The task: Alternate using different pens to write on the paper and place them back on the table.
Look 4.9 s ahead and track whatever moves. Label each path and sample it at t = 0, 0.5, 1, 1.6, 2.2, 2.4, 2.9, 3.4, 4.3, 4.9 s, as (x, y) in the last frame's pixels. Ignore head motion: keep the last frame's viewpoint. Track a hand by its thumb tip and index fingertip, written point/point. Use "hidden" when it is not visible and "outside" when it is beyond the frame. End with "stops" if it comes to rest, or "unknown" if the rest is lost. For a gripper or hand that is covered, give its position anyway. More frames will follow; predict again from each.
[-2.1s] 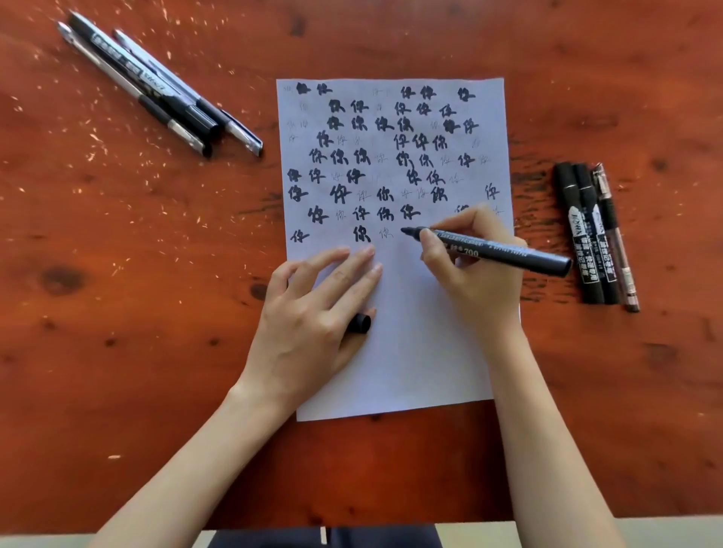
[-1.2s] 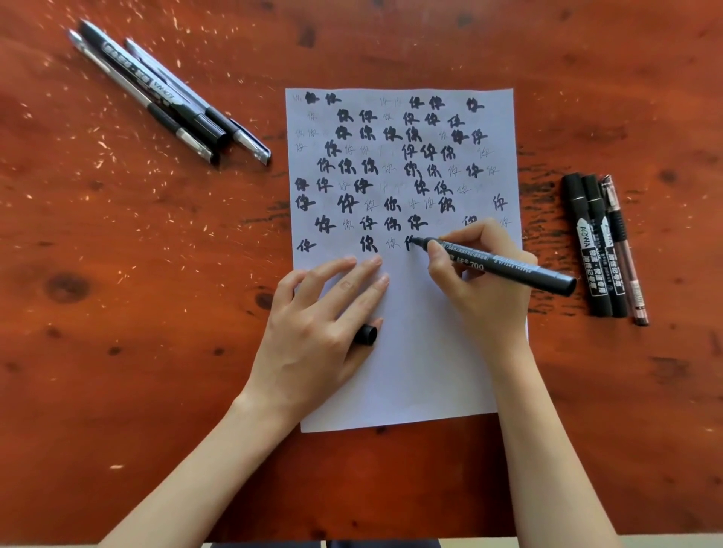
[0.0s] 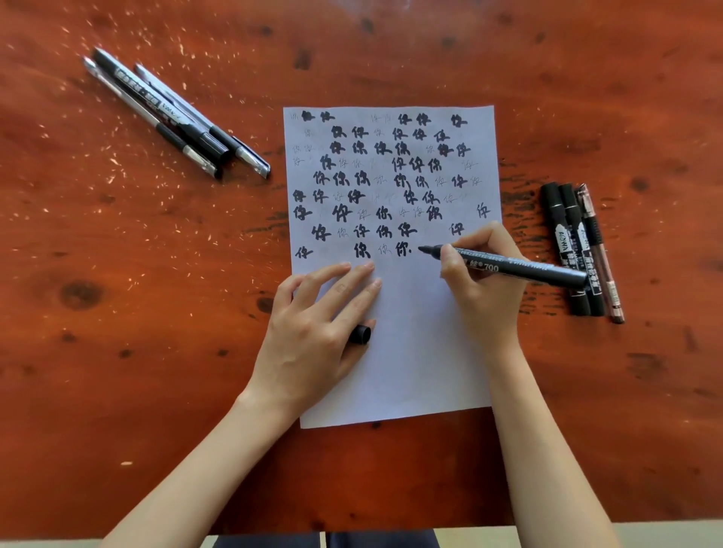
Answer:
black permanent marker: (506, 264) (531, 235) (657, 398) (674, 529) (546, 481) (636, 531) hidden (459, 401) (665, 231) (630, 246)
black marker cap: (359, 334) (375, 308) (303, 296) (342, 385) (341, 419) (384, 411) (368, 364) (348, 302) (647, 185) (613, 206)
left hand: (367, 311)/(370, 278) (385, 318)/(368, 302) (326, 412)/(347, 376) (406, 510)/outside outside/(412, 520) outside/(433, 477) unknown
right hand: (446, 240)/(456, 252) (478, 216)/(490, 223) (652, 387)/(607, 348) unknown

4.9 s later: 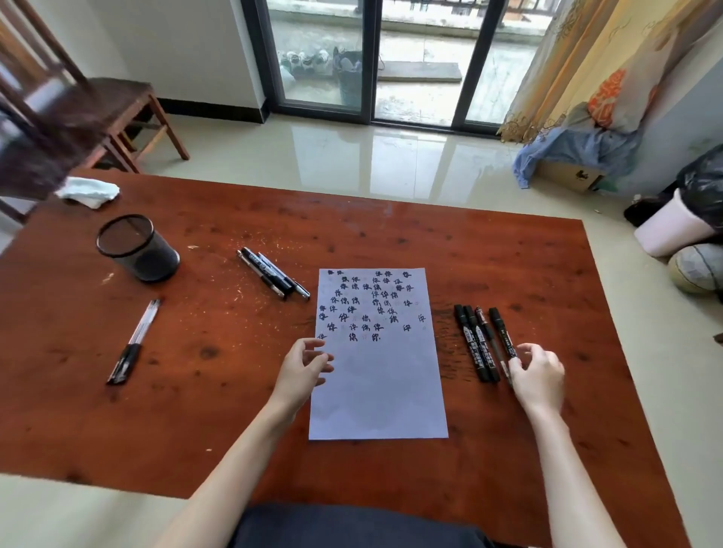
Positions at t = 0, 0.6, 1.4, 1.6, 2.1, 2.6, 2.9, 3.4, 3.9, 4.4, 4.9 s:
clear gel pen with black grip: (261, 275) (261, 275) (273, 287) (295, 296) (350, 341) (380, 354) (402, 343) (461, 299) (420, 328) (431, 349) (430, 341)
gel pen cap with black clip: hidden hidden hidden hidden (295, 355) (329, 370) (337, 363) (301, 330) (373, 380) stops
left hand: (324, 351)/(326, 340) (247, 297)/(254, 283) (266, 282)/(268, 288) (278, 283)/(271, 258) (322, 359)/(311, 350) (335, 376)/(315, 377) (342, 361)/(317, 372) (317, 344)/(286, 352) (369, 380)/(378, 362) stops
right hand: (517, 360)/(521, 352) (325, 375)/(316, 359) (316, 364)/(308, 353) (308, 371)/(299, 365) (346, 339)/(337, 341) (392, 316)/(401, 357) (416, 298)/(429, 351) (510, 263)/(437, 278) (407, 324)/(400, 306) (397, 331)/(403, 333) (397, 323)/(403, 334)

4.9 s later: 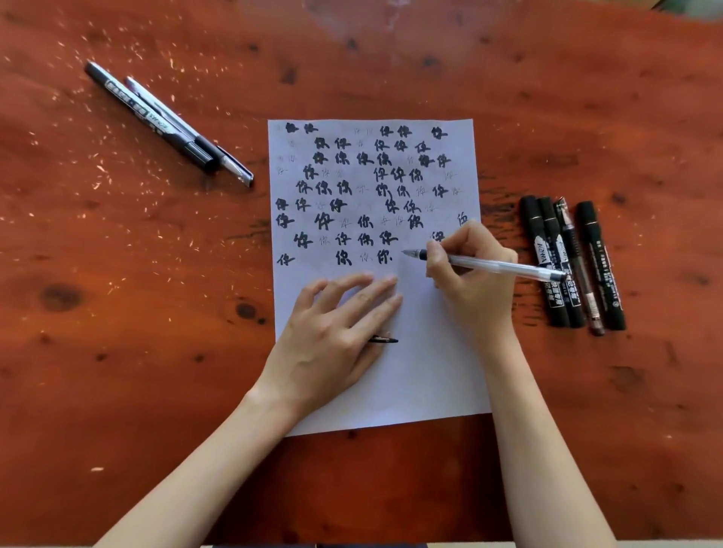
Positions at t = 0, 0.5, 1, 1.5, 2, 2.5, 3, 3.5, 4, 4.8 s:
clear gel pen with black grip: (485, 264) (484, 268) (486, 271) (512, 266) (515, 240) (563, 376) (560, 415) (476, 412) hidden (210, 335)
gel pen cap with black clip: (383, 339) (383, 340) (383, 341) (377, 341) (381, 320) (311, 351) (275, 412) (233, 436) hidden hidden
left hand: (377, 328)/(390, 290) (377, 327)/(388, 289) (375, 328)/(389, 290) (377, 318)/(384, 289) (402, 326)/(390, 298) (334, 402)/(336, 392) (323, 448)/(337, 511) unknown
right hand: (433, 235)/(442, 256) (432, 240)/(441, 259) (433, 243)/(443, 264) (456, 234)/(463, 258) (471, 209)/(481, 225) (541, 384)/(485, 370) (526, 469)/(501, 501) unknown

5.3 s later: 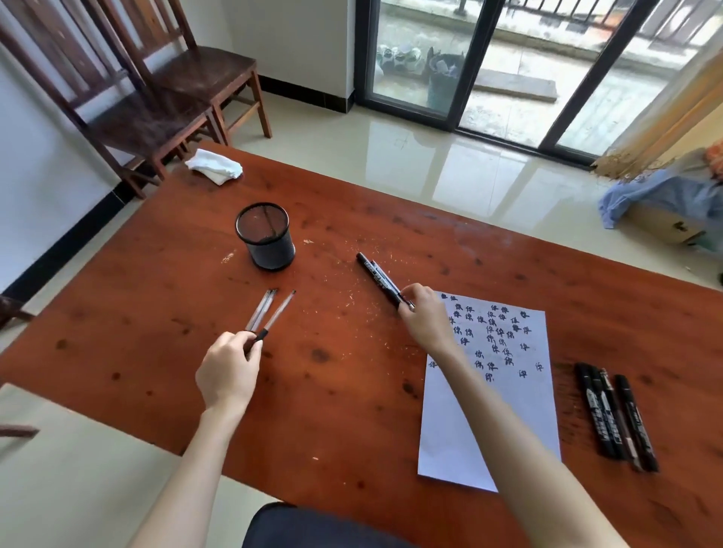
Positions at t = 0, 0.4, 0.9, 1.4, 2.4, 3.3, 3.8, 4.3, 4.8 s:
black permanent marker: (381, 281) (372, 282) (449, 336) (545, 413) (693, 488) (569, 400) (573, 420) (560, 403) (561, 405)
black marker cap: (395, 299) (400, 316) (408, 342) (490, 408) (585, 459) (480, 417) (473, 427) stops
left hand: (256, 341)/(251, 337) (253, 352)/(249, 349) (313, 333)/(315, 323) (505, 414)/(499, 400) (663, 510)/(565, 461) (490, 419)/(490, 401) (480, 420)/(484, 401) stops
right hand: (404, 300)/(403, 291) (392, 291)/(388, 291) (419, 344)/(425, 339) (545, 406)/(557, 401) outside (569, 389)/(550, 366) (537, 393)/(542, 393) (524, 381)/(522, 385) (524, 384)/(522, 388)

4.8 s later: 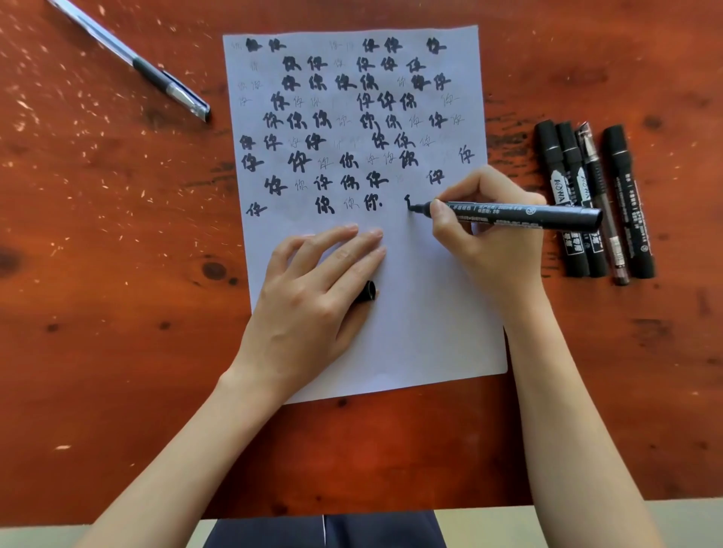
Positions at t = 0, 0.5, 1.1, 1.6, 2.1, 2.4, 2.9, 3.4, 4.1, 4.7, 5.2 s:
black permanent marker: (507, 215) (511, 212) (537, 209) (551, 191) (561, 367) (640, 499) hidden hidden hidden (353, 285) (690, 167)
black marker cap: (366, 292) (366, 292) (361, 289) (350, 280) (279, 262) (218, 294) (258, 373) (278, 423) (155, 363) (318, 180) (668, 119)
left hand: (365, 279)/(373, 242) (365, 279)/(373, 242) (357, 276)/(366, 239) (358, 280)/(355, 237) (292, 309)/(283, 277) (220, 434)/(206, 380) unknown
right hand: (436, 194)/(436, 203) (439, 191)/(442, 199) (459, 181)/(469, 196) (486, 158)/(484, 176) (470, 361)/(475, 343) unknown

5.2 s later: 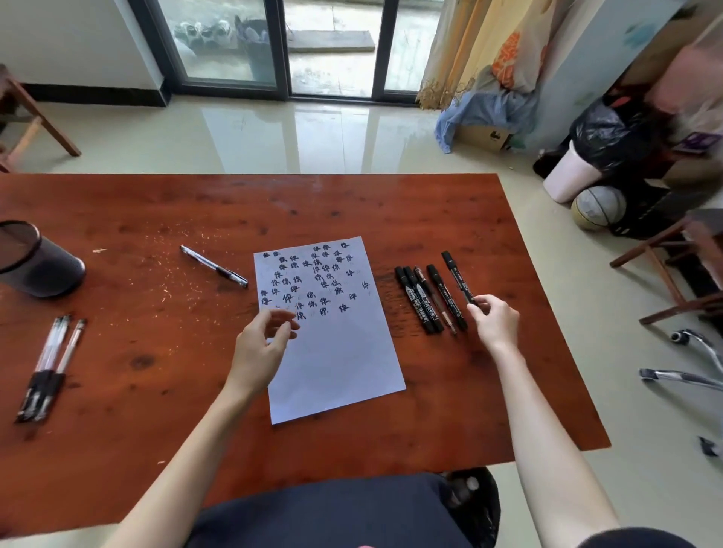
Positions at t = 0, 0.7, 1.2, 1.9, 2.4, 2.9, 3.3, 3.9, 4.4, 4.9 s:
clear gel pen with black grip: (215, 266) (215, 266) (206, 260) (283, 298) (331, 317) (348, 326) (352, 314) (354, 313) (415, 276) (369, 289)
gel pen cap with black clip: (238, 279) (238, 279) (244, 296) (253, 324) (296, 340) (308, 346) (310, 344) (312, 341) (239, 338) (336, 348)
left hand: (286, 321)/(296, 314) (236, 332)/(250, 326) (140, 353)/(152, 340) (229, 321)/(233, 309) (298, 340)/(296, 331) (303, 348)/(288, 363) (304, 334)/(298, 374) (299, 333)/(277, 373) (234, 318)/(221, 361) (338, 335)/(338, 327)
right hand: (471, 307)/(473, 303) (403, 288)/(400, 284) (204, 260)/(208, 249) (266, 302)/(268, 300) (344, 281)/(338, 300) (369, 269)/(378, 317) (370, 257)/(382, 303) (374, 253)/(386, 305) (438, 220)/(444, 271) (368, 273)/(353, 272)

